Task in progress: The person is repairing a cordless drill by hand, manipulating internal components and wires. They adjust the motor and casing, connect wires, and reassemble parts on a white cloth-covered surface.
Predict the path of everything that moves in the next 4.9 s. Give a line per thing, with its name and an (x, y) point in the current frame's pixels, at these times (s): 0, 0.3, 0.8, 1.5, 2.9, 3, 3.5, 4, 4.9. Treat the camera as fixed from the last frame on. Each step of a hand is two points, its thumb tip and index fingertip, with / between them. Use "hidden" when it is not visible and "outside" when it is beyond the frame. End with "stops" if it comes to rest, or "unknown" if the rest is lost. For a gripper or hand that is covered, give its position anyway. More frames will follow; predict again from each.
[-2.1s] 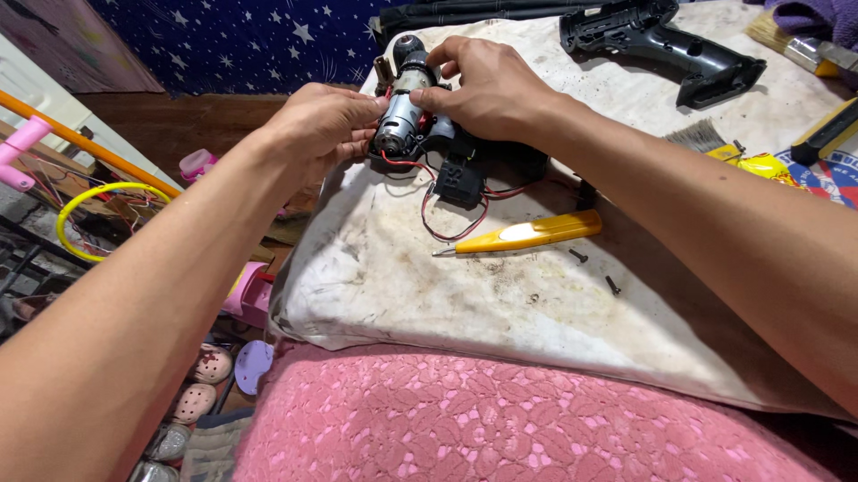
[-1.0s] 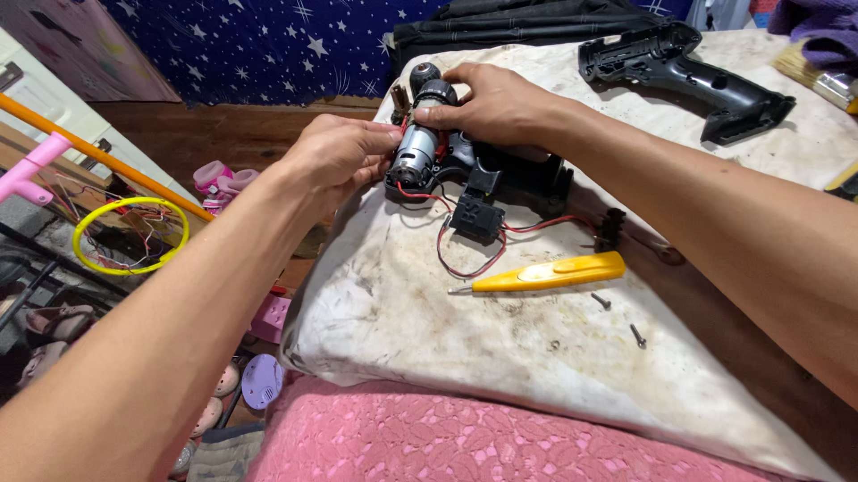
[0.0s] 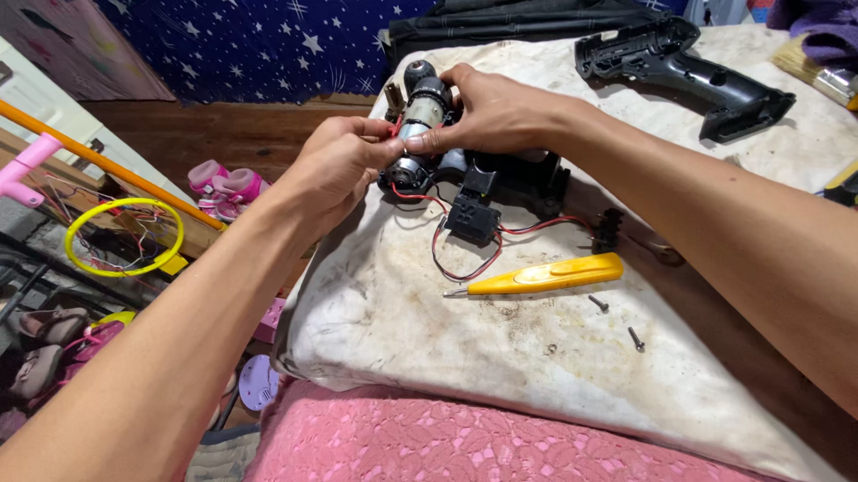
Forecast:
left hand: (397, 142)/(404, 134) (411, 171)/(413, 160) (396, 179)/(422, 91) (394, 184)/(385, 128) (393, 183)/(398, 126) (396, 183)/(401, 119) (386, 183)/(394, 134) (395, 171)/(390, 105) (392, 183)/(385, 146)
right hand: (417, 152)/(451, 74) (423, 149)/(440, 75) (423, 145)/(436, 80) (426, 140)/(432, 86) (428, 143)/(444, 126) (430, 142)/(441, 127) (434, 133)/(445, 121) (426, 135)/(446, 121) (424, 95)/(451, 96)

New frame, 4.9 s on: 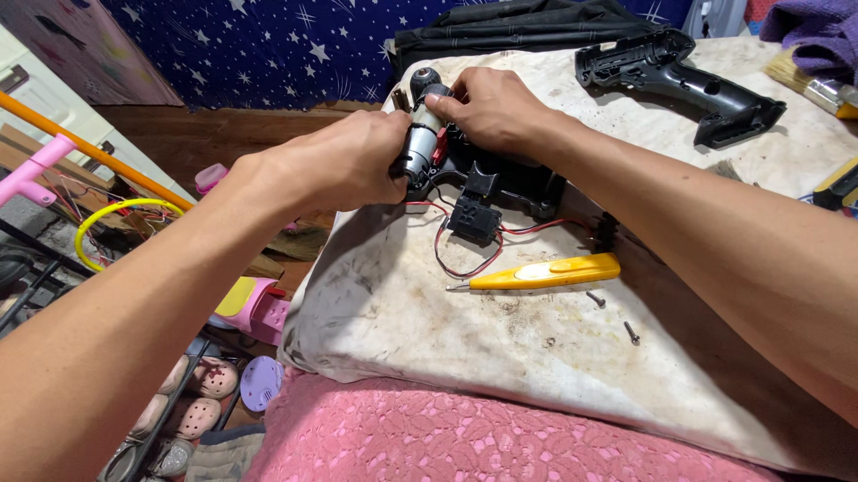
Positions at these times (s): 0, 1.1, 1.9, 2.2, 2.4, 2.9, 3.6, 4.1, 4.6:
black drill casing half with wiring: (500, 174) (500, 174) (498, 175) (498, 174) (497, 174) (494, 182) (493, 184) (491, 183) (486, 189)
left hand: (400, 187)/(393, 151) (429, 147)/(423, 158) (434, 146)/(412, 143) (438, 153)/(408, 131) (437, 152)/(410, 128) (438, 157)/(402, 128) (438, 156)/(417, 133) (435, 154)/(416, 134) (444, 149)/(412, 142)
right hand: (431, 103)/(457, 104) (433, 102)/(459, 105) (437, 98)/(457, 111) (425, 94)/(461, 107) (426, 95)/(467, 105) (431, 71)/(469, 111) (429, 74)/(424, 100) (434, 73)/(432, 105) (437, 69)/(431, 106)

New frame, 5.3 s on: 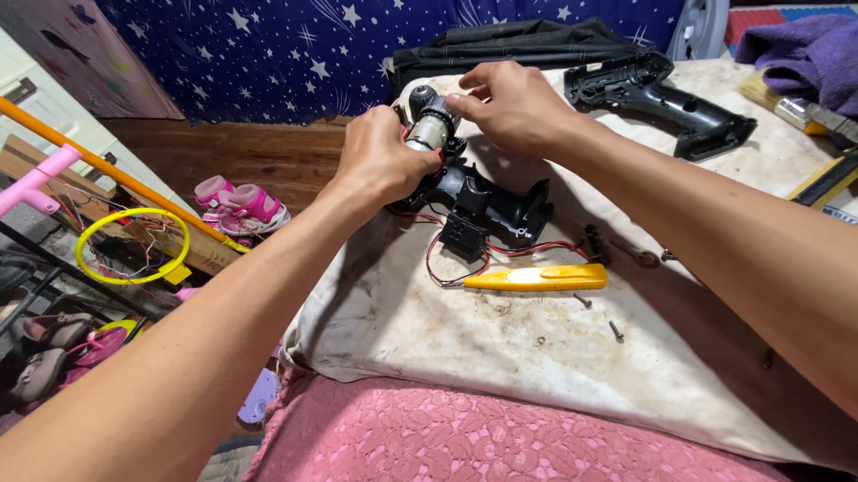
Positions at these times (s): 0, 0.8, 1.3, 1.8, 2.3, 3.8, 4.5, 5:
black drill casing half with wiring: (483, 198) (412, 204) (405, 212) stops
right hand: (444, 99)/(463, 81) (438, 230)/(448, 208) (437, 220)/(444, 199) (437, 217)/(444, 213) (437, 197)/(426, 181) (436, 205)/(416, 202) (450, 202)/(413, 204) (439, 196)/(412, 199)

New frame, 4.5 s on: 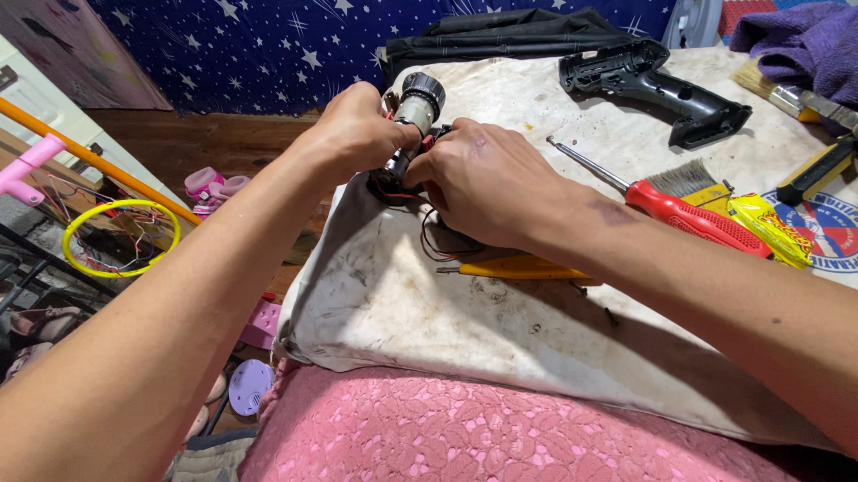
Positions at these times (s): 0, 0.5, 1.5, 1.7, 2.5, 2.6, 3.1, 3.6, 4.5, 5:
black drill casing half with wiring: (394, 193) (394, 193) (394, 193) (394, 193) (394, 193) (394, 193) (394, 193) (394, 193) (394, 193) (453, 177)
left hand: (417, 142)/(390, 141) (416, 141)/(388, 143) (421, 148)/(385, 142) (412, 140)/(379, 136) (411, 142)/(388, 142) (408, 142)/(385, 146) (408, 144)/(385, 146) (415, 158)/(375, 150) (413, 152)/(392, 144) (413, 150)/(390, 136)
right hand: (442, 185)/(405, 187) (430, 178)/(404, 182) (429, 175)/(404, 162) (433, 182)/(412, 174) (425, 171)/(407, 176) (430, 175)/(406, 175) (426, 168)/(406, 165) (423, 170)/(414, 171) (432, 137)/(446, 136) (435, 238)/(462, 153)

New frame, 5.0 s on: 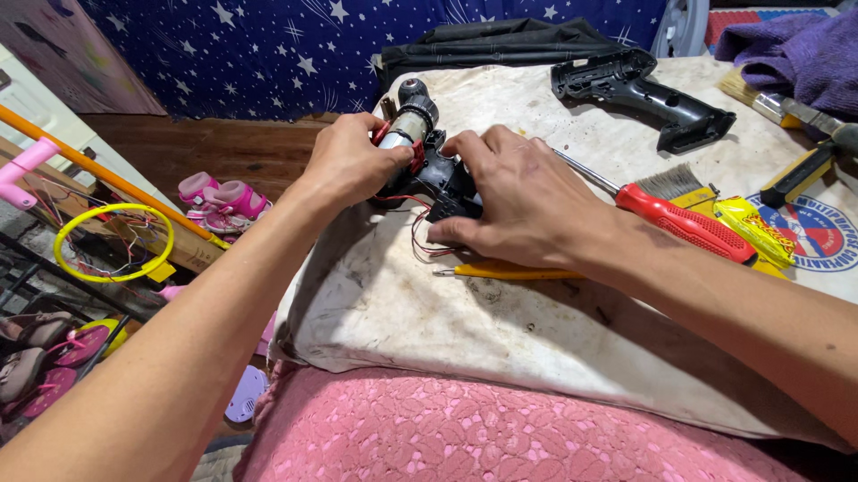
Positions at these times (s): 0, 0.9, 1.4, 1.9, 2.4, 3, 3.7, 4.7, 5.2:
silver drill motor and gearbox: (405, 133) (411, 136) (414, 141) (411, 138) (414, 145) (409, 149) (411, 160) stops
black drill casing half with wiring: (449, 178) (475, 180) (440, 177) (435, 177) (448, 171) (453, 161) (455, 161) (483, 143) (462, 129)
small red plastic slider: (381, 131) (390, 138) (395, 139) (387, 154) (380, 168) (373, 176) (365, 187) hidden hidden
black trigger switch with wires: (450, 210) (484, 213) hidden hidden hidden hidden hidden hidden hidden
left hand: (409, 153)/(387, 140) (422, 140)/(397, 158) (392, 140)/(406, 142) (389, 157)/(385, 145) (388, 147)/(391, 154) (388, 154)/(397, 151) (378, 163)/(380, 178) (365, 159)/(376, 156) (358, 174)/(369, 179)
right hand: (431, 238)/(458, 156) (451, 143)/(462, 118) (401, 208)/(446, 149) (408, 210)/(443, 153) (440, 216)/(471, 159) (467, 185)/(453, 149) (480, 171)/(444, 141) (431, 220)/(466, 175) (469, 200)/(464, 152)

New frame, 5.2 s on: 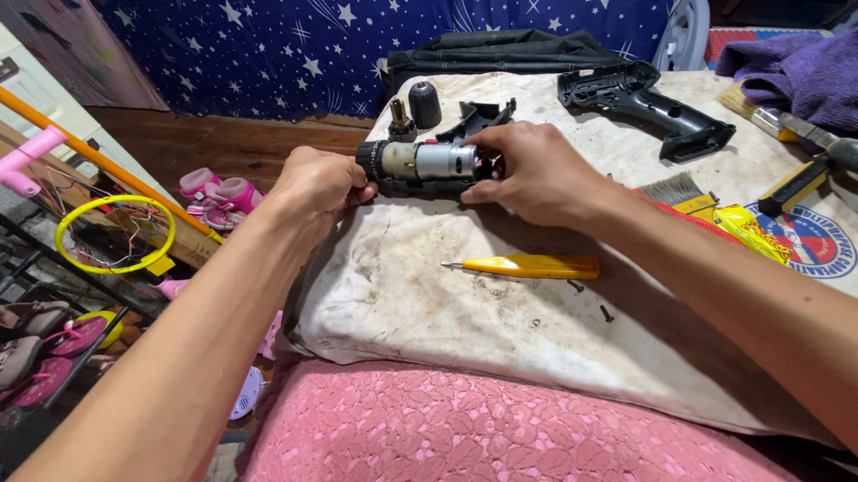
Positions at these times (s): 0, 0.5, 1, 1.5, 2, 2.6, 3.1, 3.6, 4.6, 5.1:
small red plastic slider: hidden (365, 202) (340, 184) (410, 189) (426, 182) (434, 180) (437, 174) stops
left hand: (363, 172)/(374, 178) (368, 193)/(371, 176) (360, 183)/(362, 173) (430, 196)/(424, 180) (425, 196)/(423, 176) (426, 181)/(428, 182) (425, 178)/(425, 180) (422, 175)/(421, 177) (424, 173)/(423, 178) (378, 165)/(348, 138)
right hand: (471, 200)/(468, 154) (481, 203)/(483, 152) (465, 185)/(475, 137) (439, 189)/(434, 178) (449, 179)/(448, 172) (456, 182)/(452, 168) (454, 174)/(450, 158) (449, 191)/(453, 163) (441, 183)/(449, 158) (444, 180)/(450, 157)

